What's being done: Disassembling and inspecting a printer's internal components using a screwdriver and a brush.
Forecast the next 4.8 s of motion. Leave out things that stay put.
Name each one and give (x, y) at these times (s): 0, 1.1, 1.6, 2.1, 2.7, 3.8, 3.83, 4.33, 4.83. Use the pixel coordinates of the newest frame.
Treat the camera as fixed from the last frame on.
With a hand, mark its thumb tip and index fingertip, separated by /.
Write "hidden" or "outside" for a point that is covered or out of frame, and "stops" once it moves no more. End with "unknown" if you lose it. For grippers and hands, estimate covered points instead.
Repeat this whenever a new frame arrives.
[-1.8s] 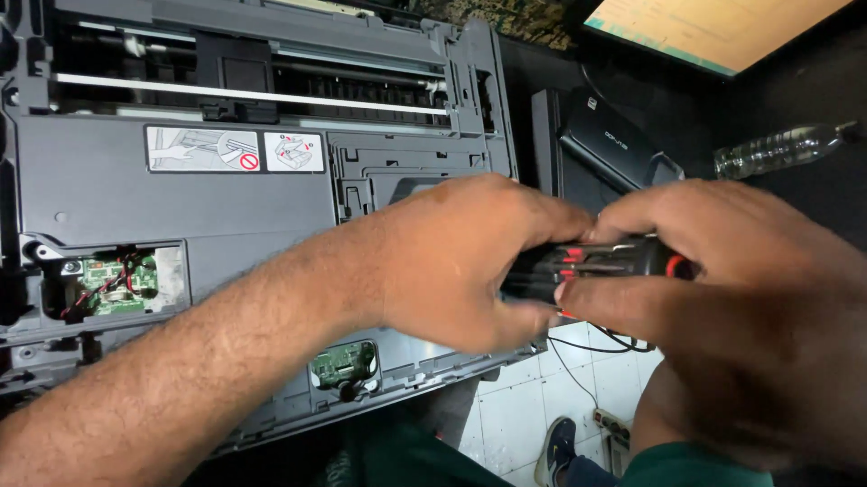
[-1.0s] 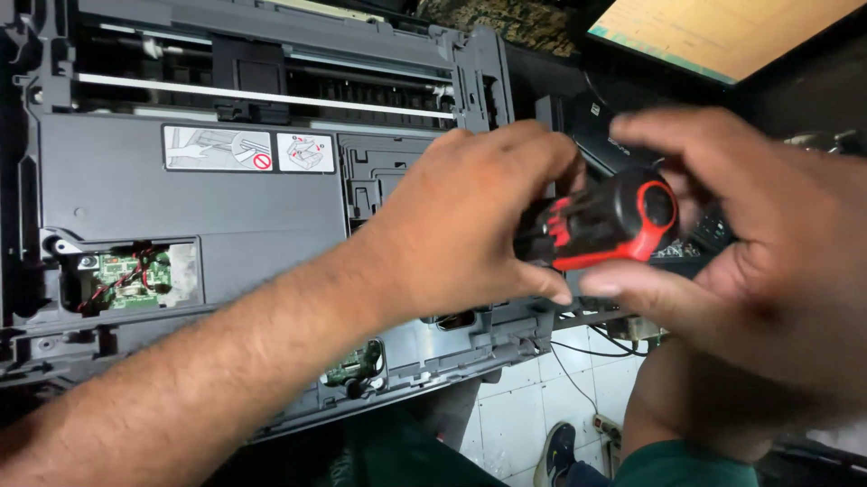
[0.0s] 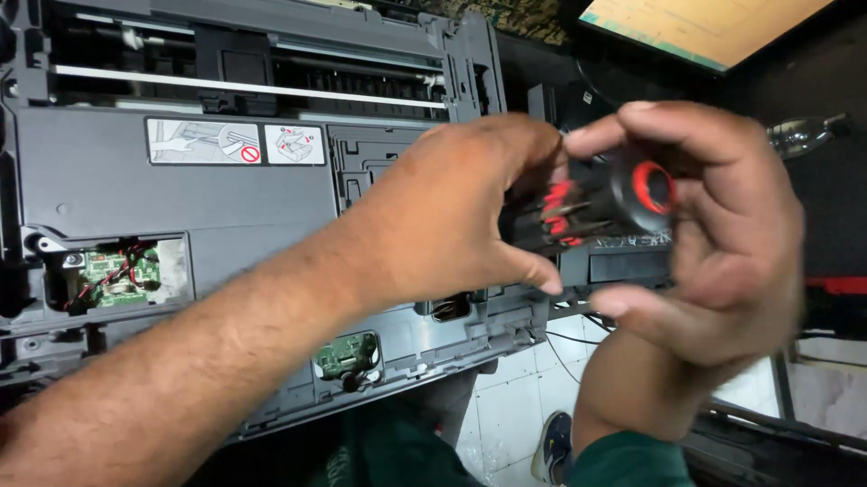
black and red multi-bit screwdriver: (585, 210) (586, 183) (582, 174) (582, 193) (563, 154) (830, 300) (834, 325) (591, 404) (566, 415)
gray printer body: (291, 210) (291, 210) (291, 210) (291, 210) (291, 210) (291, 210) (291, 210) (291, 210) (317, 206)
left hand: (561, 298)/(548, 200) (559, 279)/(528, 192) (538, 259)/(521, 183) (525, 259)/(524, 209) (532, 258)/(503, 170) (456, 219)/(454, 195) (460, 212)/(454, 193) (19, 204)/outside outside
right hand: (588, 295)/(637, 118) (655, 263)/(663, 117) (623, 190)/(599, 82) (649, 231)/(624, 92) (628, 179)/(612, 39) outside outside (597, 384)/(562, 320) (578, 398)/(560, 316)

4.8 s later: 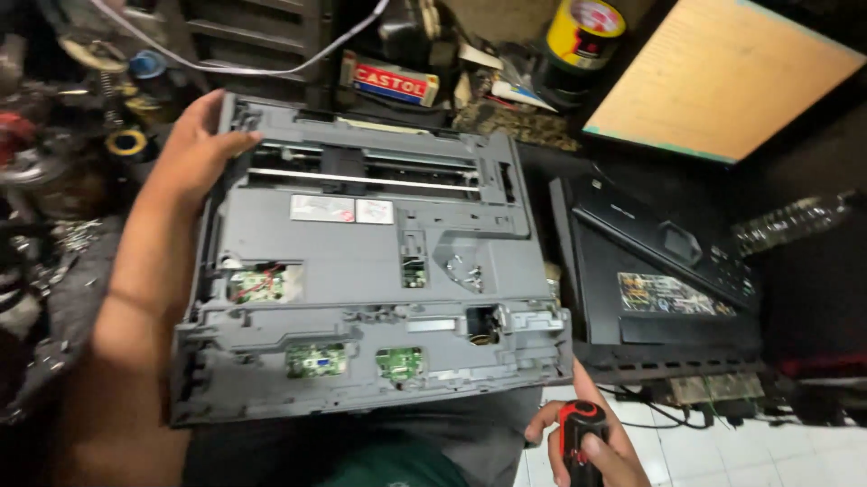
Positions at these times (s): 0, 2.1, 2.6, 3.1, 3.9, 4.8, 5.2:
black and red multi-bit screwdriver: (583, 444) hidden hidden hidden hidden (521, 482) (528, 454)
gray printer body: (374, 257) (350, 249) (350, 249) (359, 280) (404, 302) (403, 280) (393, 296)
wooden paintbrush with red tip: (551, 280) (617, 316) (619, 277) stops
right hand: (587, 419)/(575, 355) (640, 379)/(643, 382) (635, 352)/(653, 322) (405, 468)/(447, 399) (511, 439)/(537, 397) (485, 467)/(567, 407) (496, 421)/(540, 374)

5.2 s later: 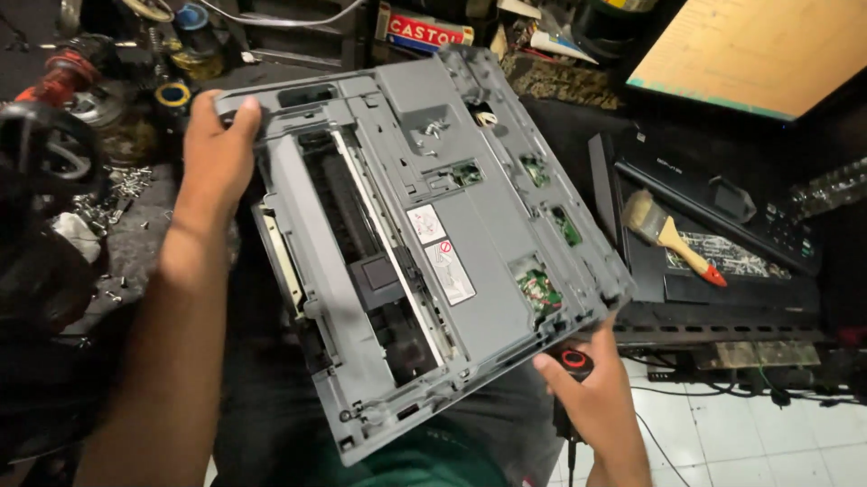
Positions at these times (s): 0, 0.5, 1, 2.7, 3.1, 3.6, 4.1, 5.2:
black and red multi-bit screwdriver: (570, 395) (556, 374) (572, 365) (757, 346) (704, 274) (670, 261) (666, 257) (689, 250)
gray printer body: (433, 237) (427, 216) (412, 214) (405, 162) stops
left hand: (253, 103)/(241, 95) (214, 148)/(196, 146) (197, 203)/(188, 179) (341, 342)/(372, 333) (611, 303)/(620, 292) (589, 289)/(586, 285) (584, 289)/(580, 281) (591, 247)/(588, 200)
right hand: (538, 360)/(582, 320) (528, 340)/(579, 268) (553, 326)/(576, 285) (825, 375)/(833, 290) (797, 230)/(781, 192) (727, 209)/(729, 183) (703, 200)/(708, 174) (701, 244)/(666, 221)

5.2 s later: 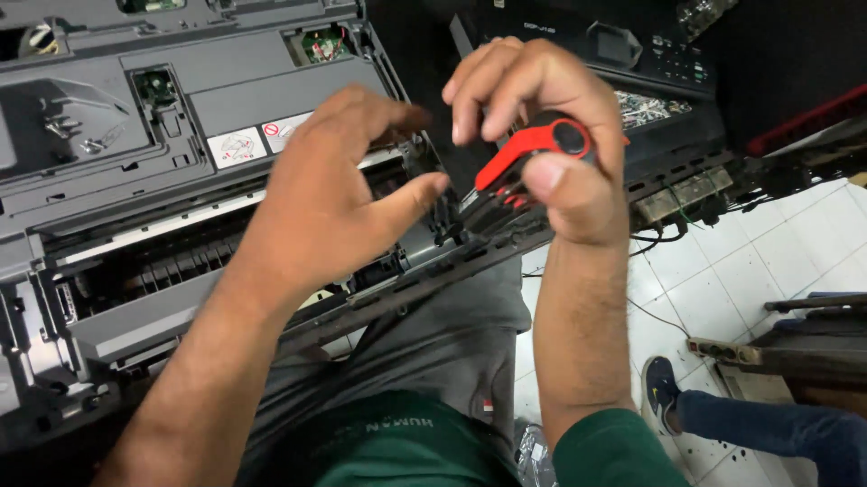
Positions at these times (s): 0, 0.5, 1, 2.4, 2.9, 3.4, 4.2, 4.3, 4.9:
black and red multi-bit screwdriver: (522, 169) (500, 174) (516, 166) (522, 192) (496, 168) (505, 161) (517, 186) (513, 163) (461, 151)
left hand: (444, 184)/(424, 123) (392, 179)/(401, 145) (517, 252)/(522, 175) (525, 261)/(531, 190) (479, 246)/(511, 117) (547, 256)/(539, 139) (497, 257)/(503, 172) (515, 249)/(482, 159) (502, 219)/(453, 102)
right hand: (525, 163)/(491, 134) (483, 187)/(515, 141) (505, 185)/(521, 136) (611, 204)/(532, 225) (579, 167)/(483, 125) (490, 172)/(509, 96) (572, 208)/(552, 102) (575, 231)/(564, 56) (504, 130)/(467, 25)

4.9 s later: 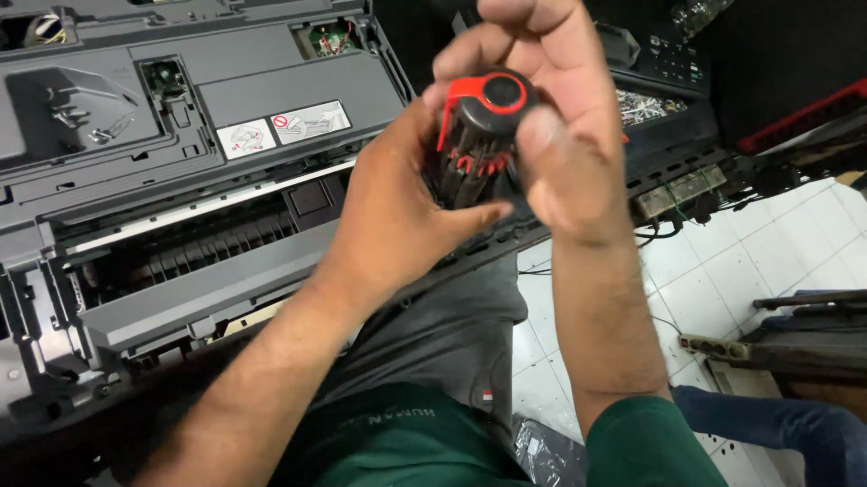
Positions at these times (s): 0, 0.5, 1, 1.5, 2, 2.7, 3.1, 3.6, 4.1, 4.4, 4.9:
black and red multi-bit screwdriver: (477, 142) (511, 166) (511, 150) (522, 155) (484, 154) (531, 159) (530, 159) (540, 171) (550, 187) (586, 236) (605, 294)
left hand: (513, 211)/(467, 95) (510, 242)/(484, 178) (483, 231)/(498, 161) (508, 247)/(461, 164) (466, 240)/(448, 230) (471, 224)/(442, 235) (482, 234)/(437, 246) (498, 241)/(467, 227) (495, 244)/(468, 228) (493, 266)/(494, 227) (487, 313)/(486, 277)
right hand: (530, 117)/(488, 18) (578, 160)/(495, 50) (555, 153)/(494, 24) (487, 188)/(554, 88) (555, 127)/(500, 82) (473, 174)/(510, 85) (483, 175)/(506, 91) (520, 176)/(522, 109) (526, 205)/(537, 131) (571, 251)/(605, 193) (608, 306)/(634, 275)

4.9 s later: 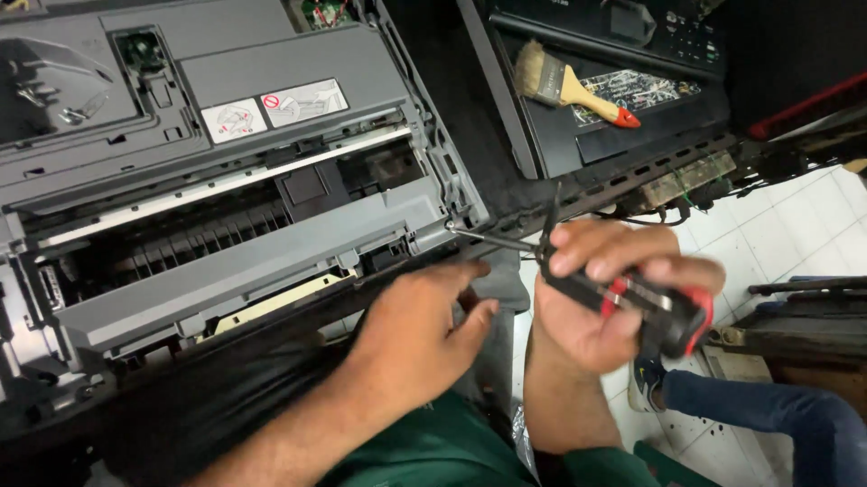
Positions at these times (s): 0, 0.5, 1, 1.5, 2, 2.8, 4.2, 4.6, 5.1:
black and red multi-bit screwdriver: (623, 295) (534, 374) (523, 361) (555, 349) (559, 358) (591, 398) (673, 206) (391, 239) outside
gray printer body: (210, 119) (210, 119) (210, 119) (210, 119) (210, 119) (210, 119) (147, 148) (84, 168) (84, 168)
left hand: (492, 309)/(490, 270) (480, 272)/(491, 287) (477, 273)/(487, 274) (467, 265)/(485, 256) (469, 267)/(492, 256) (457, 222)/(494, 253) (39, 402)/outside outside outside
right hand: (627, 309)/(656, 275) (528, 411)/(543, 376) (519, 392)/(524, 340) (569, 381)/(576, 330) (564, 390)/(573, 337) (581, 393)/(629, 380) (722, 175)/(701, 160) (459, 302)/(407, 128) outside

